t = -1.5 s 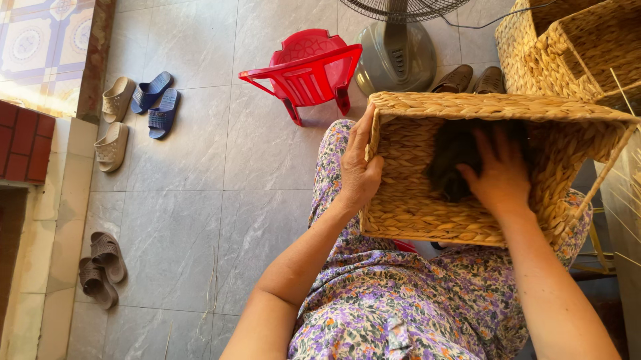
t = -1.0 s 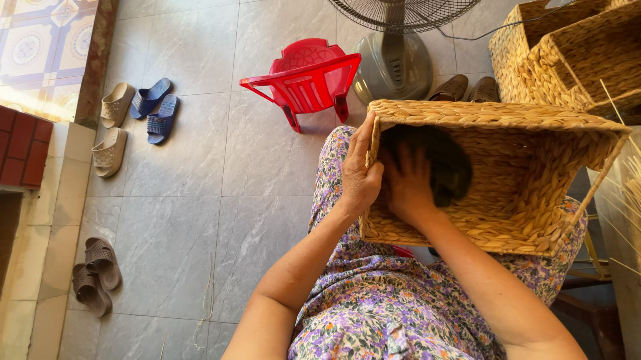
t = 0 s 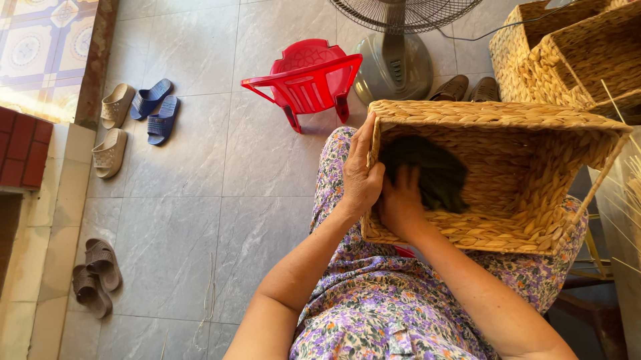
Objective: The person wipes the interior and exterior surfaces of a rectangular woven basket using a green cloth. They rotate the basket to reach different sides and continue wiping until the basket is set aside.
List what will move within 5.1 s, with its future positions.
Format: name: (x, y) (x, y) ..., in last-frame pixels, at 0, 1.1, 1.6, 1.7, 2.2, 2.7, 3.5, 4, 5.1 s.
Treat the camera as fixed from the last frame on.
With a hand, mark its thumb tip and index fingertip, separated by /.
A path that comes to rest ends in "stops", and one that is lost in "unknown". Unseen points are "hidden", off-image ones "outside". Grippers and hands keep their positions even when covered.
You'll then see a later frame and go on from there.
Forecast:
green cloth: (428, 170) (417, 181) (484, 192) (477, 194) (416, 184) (447, 176) (476, 165) (448, 159) (492, 160)
right hand: (379, 204)/(382, 171) (379, 200)/(375, 180) (484, 215)/(479, 205) (465, 213)/(459, 204) (422, 205)/(415, 192) (425, 186)/(421, 173) (480, 161)/(482, 145) (428, 172)/(425, 139) (480, 181)/(478, 144)

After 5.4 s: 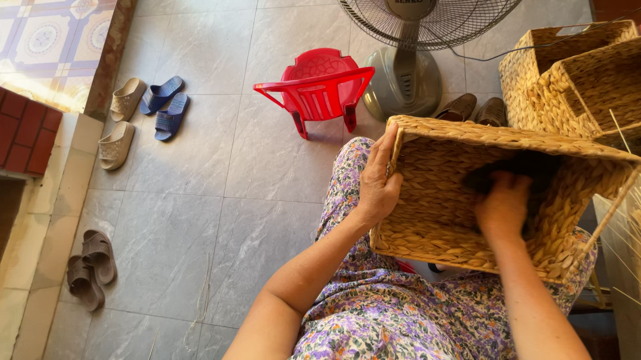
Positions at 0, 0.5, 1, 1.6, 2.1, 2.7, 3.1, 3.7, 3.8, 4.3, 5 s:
green cloth: (513, 180) (417, 189) (474, 206) (455, 213) (432, 203) (492, 205) (438, 188) (491, 188) (462, 186) (498, 178) (445, 179)
right hand: (476, 197)/(494, 176) (410, 213)/(407, 195) (477, 224)/(489, 220) (467, 230)/(473, 219) (395, 221)/(400, 205) (505, 209)/(517, 199) (403, 198)/(407, 172) (453, 192)/(481, 164) (412, 196)/(430, 161) (503, 191)/(529, 160) (443, 196)/(463, 163)

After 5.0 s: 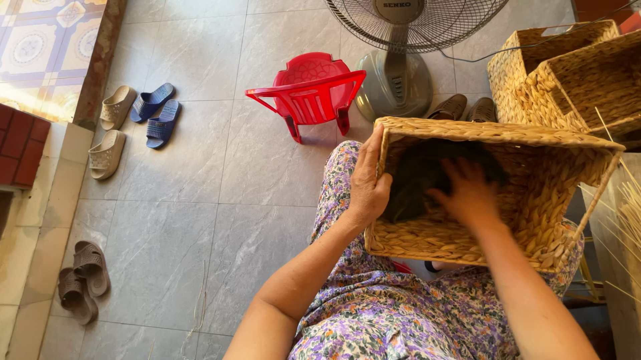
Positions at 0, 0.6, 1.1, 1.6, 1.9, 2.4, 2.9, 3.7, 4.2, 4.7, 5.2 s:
green cloth: (433, 176) (434, 182) (506, 176) (421, 185) (467, 190) (433, 204) (473, 200) (443, 185) (464, 185) (449, 177) (437, 180)
right hand: (431, 193)/(448, 160) (380, 212)/(395, 175) (488, 204)/(509, 171) (387, 202)/(388, 179) (461, 212)/(464, 188) (396, 216)/(388, 200) (478, 215)/(480, 197) (452, 182)/(455, 166) (420, 186)/(441, 171) (458, 182)/(461, 160) (397, 189)/(404, 164)

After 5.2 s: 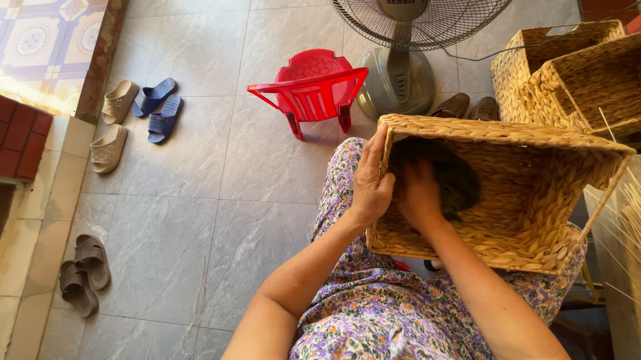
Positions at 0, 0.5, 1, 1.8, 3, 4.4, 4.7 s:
green cloth: (441, 177) (488, 174) (431, 166) (460, 176) (446, 219) (469, 210) (481, 210)
rectangular woven basket: (493, 191) (493, 188) (494, 190) (495, 192) (468, 180) (377, 153) (370, 155)
left hand: (385, 176)/(384, 124) (386, 175)/(385, 124) (384, 175)/(382, 124) (390, 173)/(389, 122) (382, 175)/(373, 131) (323, 175)/(311, 146) (310, 174)/(306, 147)
right hand: (400, 186)/(408, 161) (492, 176)/(516, 151) (383, 190)/(389, 156) (424, 196)/(439, 175) (461, 227)/(463, 201) (501, 196)/(487, 194) (510, 195)/(500, 197)

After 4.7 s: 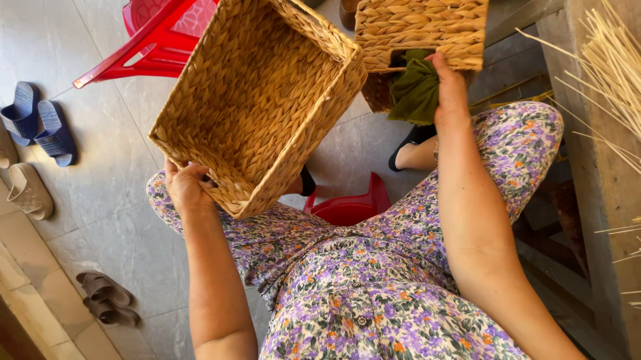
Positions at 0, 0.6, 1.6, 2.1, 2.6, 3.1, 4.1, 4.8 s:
green cloth: (415, 90) (448, 130) (339, 113) (375, 120) (363, 117) (356, 127) (424, 88) (421, 80)
rectangular woven basket: (258, 100) (282, 102) (330, 59) (326, 48) (320, 54) (315, 70) (323, 47) (318, 40)
small woven basket: (421, 42) (430, 85) (325, 123) stops
left hand: (203, 169)/(177, 139) (235, 143)/(206, 120) (331, 175)/(345, 152) (409, 342)/outside outside outside outside outside
right hand: (440, 56)/(430, 62) (454, 91)/(449, 90) (331, 87)/(326, 82) (361, 93)/(355, 85) (350, 88)/(342, 81) (346, 98)/(339, 92) (407, 60)/(407, 48) (403, 70)/(402, 50)

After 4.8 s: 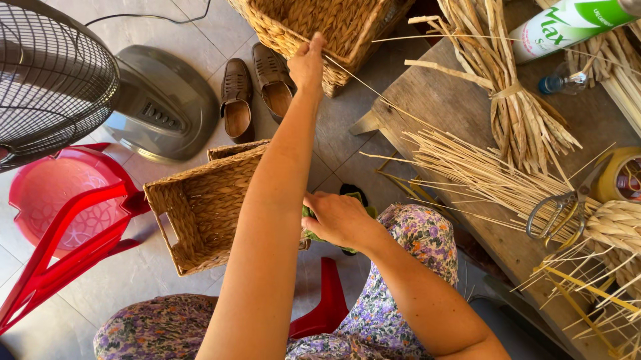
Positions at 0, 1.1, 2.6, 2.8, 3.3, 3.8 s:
green cloth: (325, 222) outside (283, 324) (317, 301) outside (310, 293)
rectangular woven basket: (222, 208) hidden (172, 268) stops
rectangular woven basket: (320, 25) outside outside outside outside outside
left hand: (318, 37)/(322, 44) outside (122, 345)/(158, 307) (116, 351)/(156, 308) (120, 341)/(162, 304) (118, 350)/(156, 302)
right hand: (304, 222)/(301, 198) outside/(422, 346) (262, 315)/(232, 316) (292, 287)/(274, 284) outside (283, 300)/(264, 297)

